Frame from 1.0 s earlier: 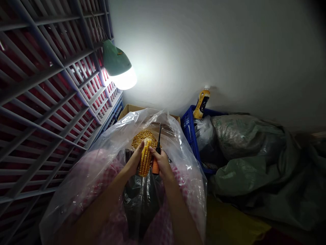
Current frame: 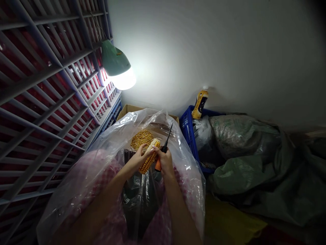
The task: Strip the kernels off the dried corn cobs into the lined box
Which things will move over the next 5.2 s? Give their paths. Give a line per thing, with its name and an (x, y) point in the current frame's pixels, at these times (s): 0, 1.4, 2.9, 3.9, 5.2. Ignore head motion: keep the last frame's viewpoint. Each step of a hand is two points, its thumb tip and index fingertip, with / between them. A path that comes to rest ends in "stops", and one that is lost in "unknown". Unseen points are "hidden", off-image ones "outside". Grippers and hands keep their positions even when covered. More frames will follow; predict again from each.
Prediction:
dried yellow corn cob: (150, 157) (157, 150) (160, 151) (155, 155) (148, 147)
orange-handled screwdriver: (164, 149) (172, 148) (171, 148) (169, 150) (162, 151)
left hand: (153, 148)/(150, 144) (149, 145)/(157, 154) (152, 151)/(153, 159) (151, 150)/(158, 155) (145, 143)/(148, 145)
right hand: (154, 146)/(159, 146) (164, 143)/(166, 147) (165, 143)/(166, 144) (159, 147)/(162, 142) (156, 147)/(155, 146)

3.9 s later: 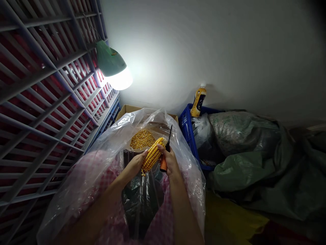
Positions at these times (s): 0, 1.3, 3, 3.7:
dried yellow corn cob: (153, 154) (146, 146) (144, 144) (140, 147)
orange-handled screwdriver: (167, 149) (161, 149) (150, 157) hidden
left hand: (149, 149)/(156, 154) (143, 143)/(147, 144) (136, 139)/(144, 144) (134, 141)/(139, 149)
right hand: (157, 146)/(160, 141) (154, 146)/(154, 145) (147, 150)/(140, 151) unknown

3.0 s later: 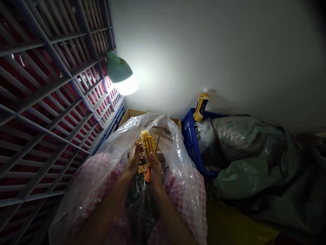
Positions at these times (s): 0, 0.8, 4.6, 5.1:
dried yellow corn cob: (148, 148) (144, 150) (143, 154) (147, 153)
orange-handled screwdriver: (153, 161) hidden (148, 167) (152, 164)
left hand: (141, 142)/(147, 147) (139, 145)/(143, 152) (137, 144)/(141, 150) (144, 147)/(147, 153)

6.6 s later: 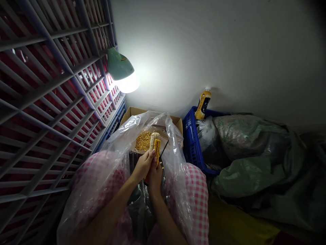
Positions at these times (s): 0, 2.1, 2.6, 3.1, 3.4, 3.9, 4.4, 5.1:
dried yellow corn cob: (155, 149) (163, 147) (163, 146) (163, 148) (164, 146) (162, 145) (160, 148) (159, 149)
orange-handled screwdriver: (157, 163) (169, 152) (172, 150) (174, 148) (172, 150) (168, 149) (171, 144) (172, 142)
left hand: (155, 150)/(155, 158) (159, 158)/(151, 163) (154, 145)/(152, 146) (159, 149)/(154, 157) (152, 145)/(151, 151) (158, 150)/(156, 153) unknown
right hand: (154, 157)/(149, 158) (165, 140)/(164, 138) (168, 137)/(167, 138) (167, 139)/(167, 139) (171, 137)/(168, 137) (167, 135)/(163, 136) (163, 137)/(161, 138) (162, 137)/(161, 139)

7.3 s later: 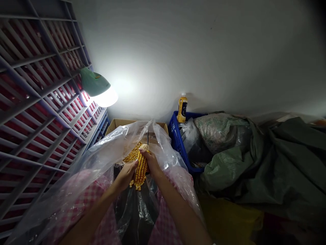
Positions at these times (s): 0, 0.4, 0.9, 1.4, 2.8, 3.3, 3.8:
dried yellow corn cob: (142, 165) (142, 166) (141, 166) (141, 166) (136, 169) (136, 171) (138, 168)
left hand: (139, 160)/(139, 171) (138, 161)/(137, 173) (139, 158)/(141, 166) (137, 158)/(139, 164) unknown
right hand: (140, 149)/(140, 153) (139, 150)/(139, 153) (139, 151)/(140, 154) (139, 150)/(139, 154) (134, 151)/(134, 154) (133, 157)/(134, 157) (137, 150)/(134, 155)

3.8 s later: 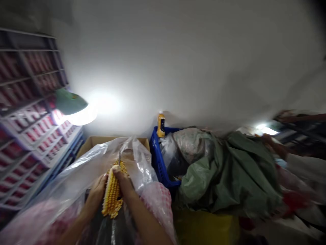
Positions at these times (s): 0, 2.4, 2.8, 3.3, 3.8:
dried yellow corn cob: (113, 191) (97, 188) (102, 190) hidden hidden
orange-handled screwdriver: (120, 177) (107, 232) (108, 232) (104, 238) (106, 243)
left hand: (111, 174)/(113, 178) (95, 176)/(105, 179) (101, 177)/(109, 183) unknown
right hand: (112, 169)/(109, 176) outside/(107, 224) (107, 244)/(110, 223) (102, 236)/(106, 220) (109, 225)/(97, 231)

